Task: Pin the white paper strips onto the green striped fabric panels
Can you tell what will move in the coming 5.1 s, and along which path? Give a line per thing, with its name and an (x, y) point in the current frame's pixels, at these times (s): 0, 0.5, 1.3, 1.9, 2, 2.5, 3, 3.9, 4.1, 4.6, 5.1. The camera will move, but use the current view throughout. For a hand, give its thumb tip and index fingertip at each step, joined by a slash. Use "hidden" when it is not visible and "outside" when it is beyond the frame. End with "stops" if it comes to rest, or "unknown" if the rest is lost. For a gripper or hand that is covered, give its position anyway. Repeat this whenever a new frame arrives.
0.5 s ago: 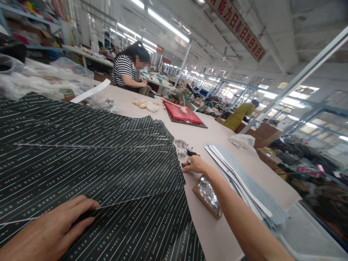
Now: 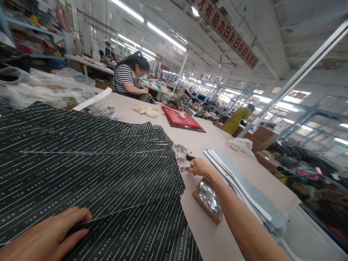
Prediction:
green striped fabric panel with white strip: hidden (105, 240) outside outside outside outside outside outside outside outside outside
white-handled hand tool: hidden hidden (143, 252) (142, 252) (142, 254) (144, 249) outside outside outside outside outside
right hand: (186, 171)/(188, 169) (185, 166)/(189, 167) (113, 254)/(108, 260) (114, 255)/(116, 259) (113, 257)/(116, 260) outside outside outside outside outside outside

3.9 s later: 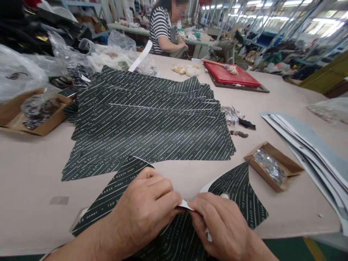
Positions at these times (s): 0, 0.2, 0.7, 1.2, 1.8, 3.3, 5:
green striped fabric panel with white strip: (179, 228) (183, 236) (186, 238) (185, 239) (182, 233) (168, 204) hidden
white-handled hand tool: (209, 234) (215, 241) (216, 238) (214, 239) (210, 233) (188, 164) hidden
left hand: (180, 199)/(174, 208) (182, 209)/(178, 220) (179, 209)/(180, 221) (180, 213)/(182, 227) (179, 203)/(178, 216) (167, 195)/(177, 186) unknown
right hand: (198, 208)/(190, 210) (202, 214)/(194, 219) (204, 215)/(196, 220) (201, 217)/(191, 223) (199, 209)/(190, 214) (181, 171)/(185, 177) (272, 164)/(269, 163)

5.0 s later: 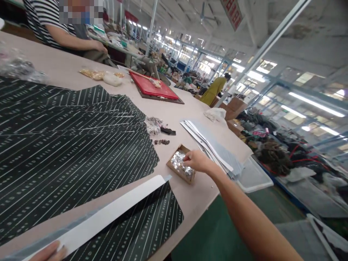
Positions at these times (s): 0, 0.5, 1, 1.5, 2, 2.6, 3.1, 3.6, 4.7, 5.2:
white-handled hand tool: hidden hidden (188, 182) (105, 237) (101, 230) (93, 237) (83, 230) (97, 216) hidden hidden
small silver metal washer: hidden hidden (168, 167) (74, 244) (70, 245) (71, 244) (73, 243) (73, 243) hidden hidden
right hand: (185, 164)/(184, 163) (179, 165)/(181, 166) (163, 169)/(169, 177) (63, 250)/(73, 253) (60, 251)/(66, 252) (40, 239)/(61, 235) (107, 168)/(106, 169) (112, 171)/(113, 173) unknown

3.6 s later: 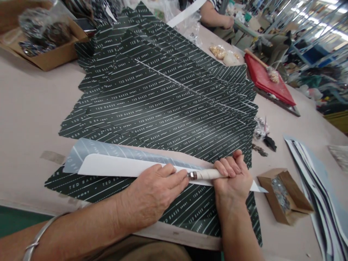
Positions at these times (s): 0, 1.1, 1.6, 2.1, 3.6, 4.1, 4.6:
green striped fabric panel with white strip: (174, 202) (175, 197) (169, 197) (162, 196) hidden outside outside
white-handled hand tool: (211, 174) (227, 198) (191, 176) (200, 177) hidden outside hidden
right hand: (240, 151)/(240, 154) (203, 184)/(193, 181) (167, 154)/(153, 156) (203, 151)/(189, 148) unknown

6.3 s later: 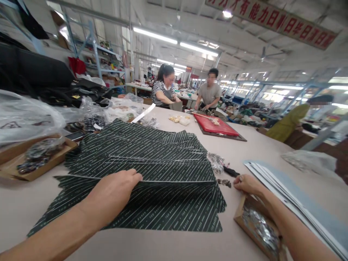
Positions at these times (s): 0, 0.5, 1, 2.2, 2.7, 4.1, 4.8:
green striped fabric panel with white strip: (139, 203) (140, 227) (141, 252) outside outside outside outside
right hand: (232, 184)/(235, 187) (235, 177)/(238, 175) (228, 178)/(228, 180) outside outside outside outside

